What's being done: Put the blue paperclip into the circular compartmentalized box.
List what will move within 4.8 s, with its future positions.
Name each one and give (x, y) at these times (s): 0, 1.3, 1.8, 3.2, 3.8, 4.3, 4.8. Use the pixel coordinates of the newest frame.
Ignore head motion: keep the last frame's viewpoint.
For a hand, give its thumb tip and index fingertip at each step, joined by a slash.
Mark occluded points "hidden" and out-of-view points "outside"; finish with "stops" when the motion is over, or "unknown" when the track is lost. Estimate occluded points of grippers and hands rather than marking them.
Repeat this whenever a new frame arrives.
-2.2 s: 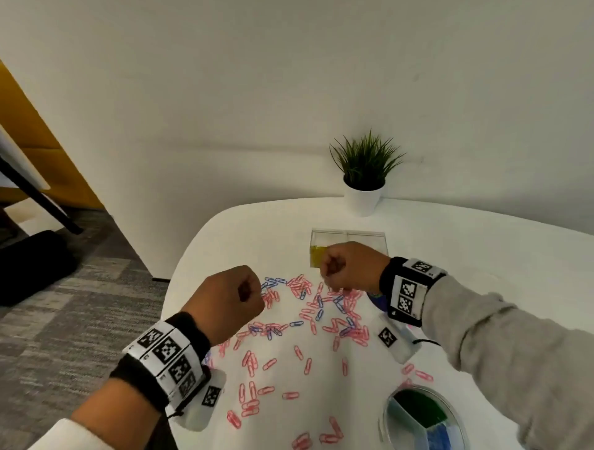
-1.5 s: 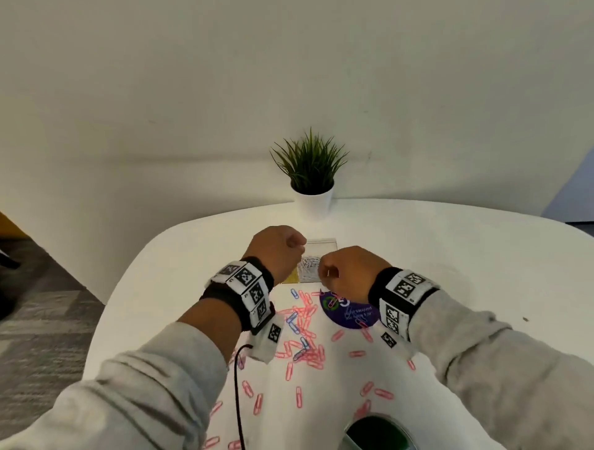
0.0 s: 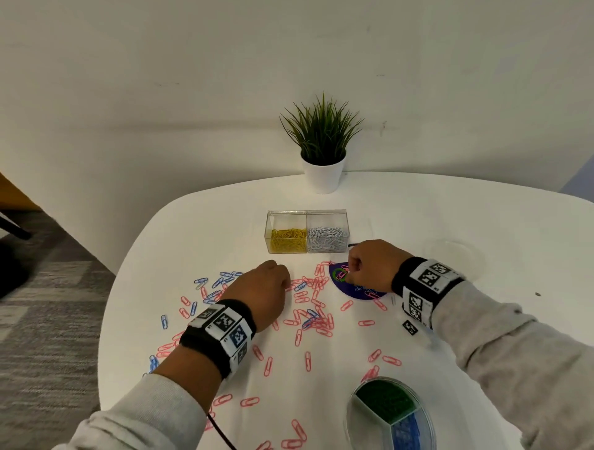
bunch of blue paperclips: hidden hidden (385, 261) hidden (406, 329) (422, 415) hidden
left hand: (280, 280)/(290, 281) (267, 284)/(267, 283) (302, 312)/(304, 323) (303, 318)/(301, 315) (272, 318)/(269, 327) (291, 351)/(298, 365) (356, 367)/(360, 372)
right hand: (347, 275)/(353, 274) (400, 276)/(396, 278) (373, 263)/(374, 263) (325, 307)/(335, 305) (380, 351)/(385, 354) (422, 425)/(393, 428) (372, 401)/(385, 379)

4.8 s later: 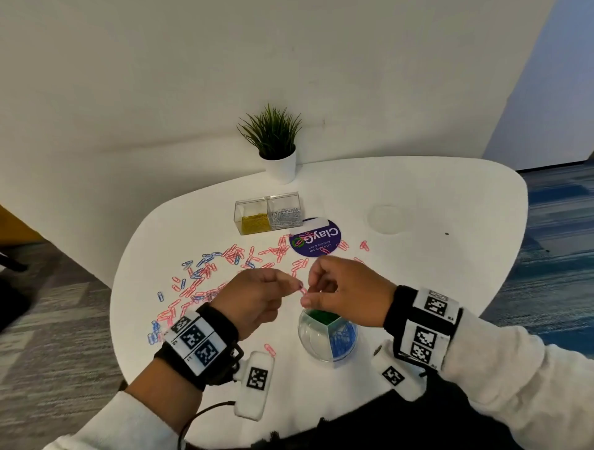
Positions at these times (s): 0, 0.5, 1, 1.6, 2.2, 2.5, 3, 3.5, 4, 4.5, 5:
pink paperclip: (303, 290) hidden hidden (322, 348) (322, 348) (322, 348) (322, 348) (322, 348) (322, 348) hidden hidden
bunch of blue paperclips: hidden hidden hidden hidden hidden hidden hidden hidden (231, 237) (253, 220) (275, 204)
left hand: (296, 287)/(298, 289) (338, 326)/(344, 327) (338, 327)/(359, 313) (236, 304)/(242, 300) (213, 282)/(220, 284) (220, 285)/(230, 280) (221, 284)/(228, 283) (234, 290)/(233, 287) (179, 270)/(174, 269) (183, 253)/(182, 252) (179, 261)/(172, 274)
right hand: (302, 300)/(312, 286) (359, 284)/(358, 281) (352, 287)/(350, 284) (325, 277)/(324, 277) (245, 269)/(251, 261) (248, 264)/(253, 263) (244, 232)/(236, 231) (237, 260)/(238, 262) (226, 231)/(220, 231) (208, 252)/(210, 251) (210, 247)/(214, 249)

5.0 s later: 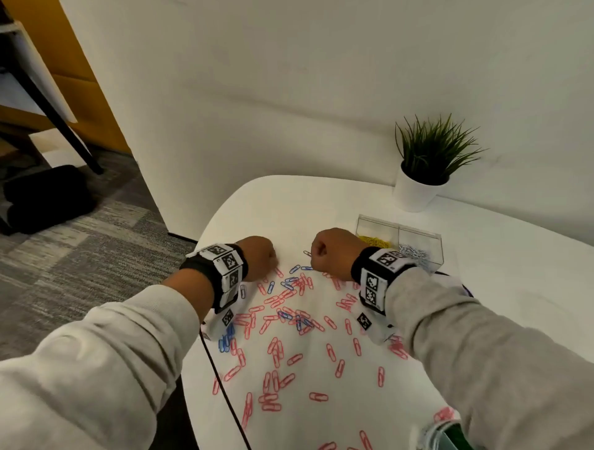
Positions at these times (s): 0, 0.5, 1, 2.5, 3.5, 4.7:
bunch of blue paperclips: (428, 248) (470, 240) (523, 288) hidden hidden hidden
left hand: (273, 257)/(262, 269) (384, 232)/(382, 238) (403, 226)/(410, 231) outside (227, 334)/(221, 328) (215, 317)/(222, 320)
right hand: (319, 260)/(325, 265) (465, 249)/(475, 252) (513, 302)/(522, 308) outside/(544, 448) (363, 343)/(346, 325) (305, 321)/(305, 316)

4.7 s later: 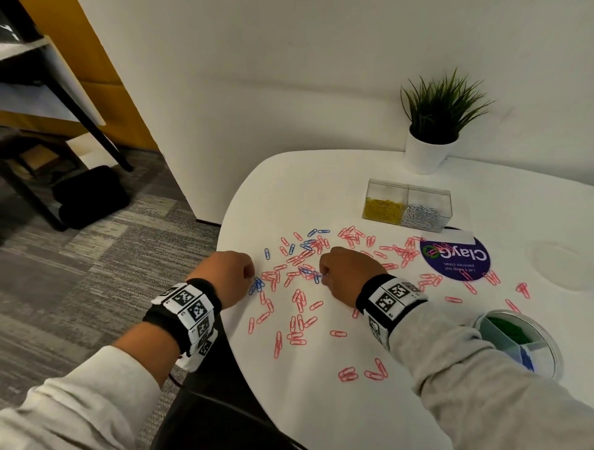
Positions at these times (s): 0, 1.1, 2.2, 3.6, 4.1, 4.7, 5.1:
bunch of blue paperclips: (256, 286) hidden (221, 248) hidden hidden hidden (229, 236)
left hand: (245, 275)/(251, 277) (238, 263)/(246, 262) (229, 238)/(220, 245) (292, 230)/(285, 234) (289, 239)/(286, 244) (284, 239)/(274, 246) (237, 226)/(226, 225)
right hand: (323, 275)/(323, 271) (329, 272)/(327, 268) (321, 209)/(335, 207) (320, 181)/(321, 179) (313, 229)/(321, 233) (301, 241)/(309, 237) (317, 213)/(318, 216)

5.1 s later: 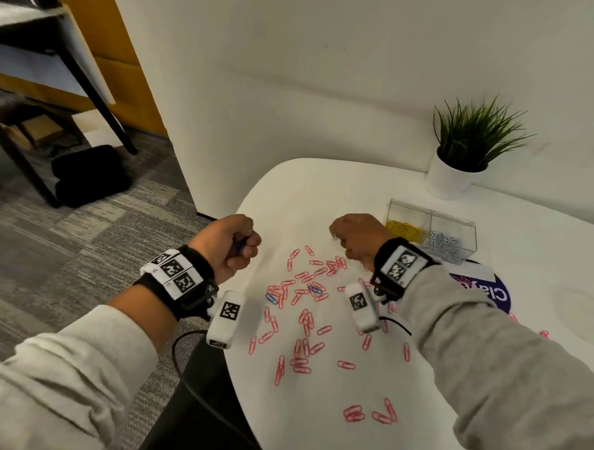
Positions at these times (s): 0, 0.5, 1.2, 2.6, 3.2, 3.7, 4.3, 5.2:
round clear compartment box: (551, 400) (551, 400) (551, 400) (551, 400) (528, 404) (554, 421) (545, 408) (541, 403)
bunch of blue paperclips: (240, 245) hidden hidden hidden (546, 387) hidden hidden hidden
left hand: (251, 236)/(239, 233) (279, 293)/(277, 293) (263, 272)/(252, 276) (403, 298)/(395, 299) (576, 376)/(588, 392) outside (558, 407)/outside (501, 399)/(489, 360)
right hand: (335, 229)/(336, 233) (317, 259)/(330, 278) (330, 272)/(334, 274) outside/(569, 416) (551, 443)/(544, 348) outside/(578, 331) (534, 446)/(542, 349) (537, 448)/(535, 359)

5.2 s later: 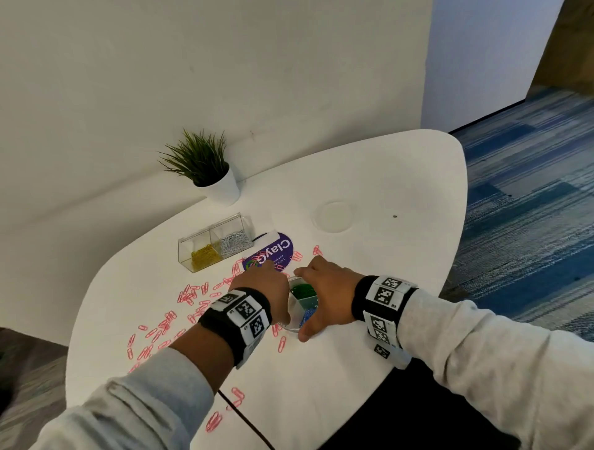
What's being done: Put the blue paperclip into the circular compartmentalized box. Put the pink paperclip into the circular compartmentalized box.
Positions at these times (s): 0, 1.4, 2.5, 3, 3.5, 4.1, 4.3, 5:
round clear compartment box: (302, 304) (328, 283) (333, 290) stops
left hand: (291, 321)/(281, 299) (212, 350)/(211, 349) (140, 410)/(155, 404) (198, 425)/(193, 418) (158, 381)/(154, 410) (190, 401)/(190, 390) (176, 388)/(175, 399) (206, 355)/(193, 353)
right hand: (297, 339)/(297, 277) (330, 319)/(314, 250) (224, 406)/(228, 390) (246, 375)/(239, 370) (247, 413)/(243, 403) (243, 430)/(246, 419) (245, 427)/(247, 412) (223, 340)/(236, 329)

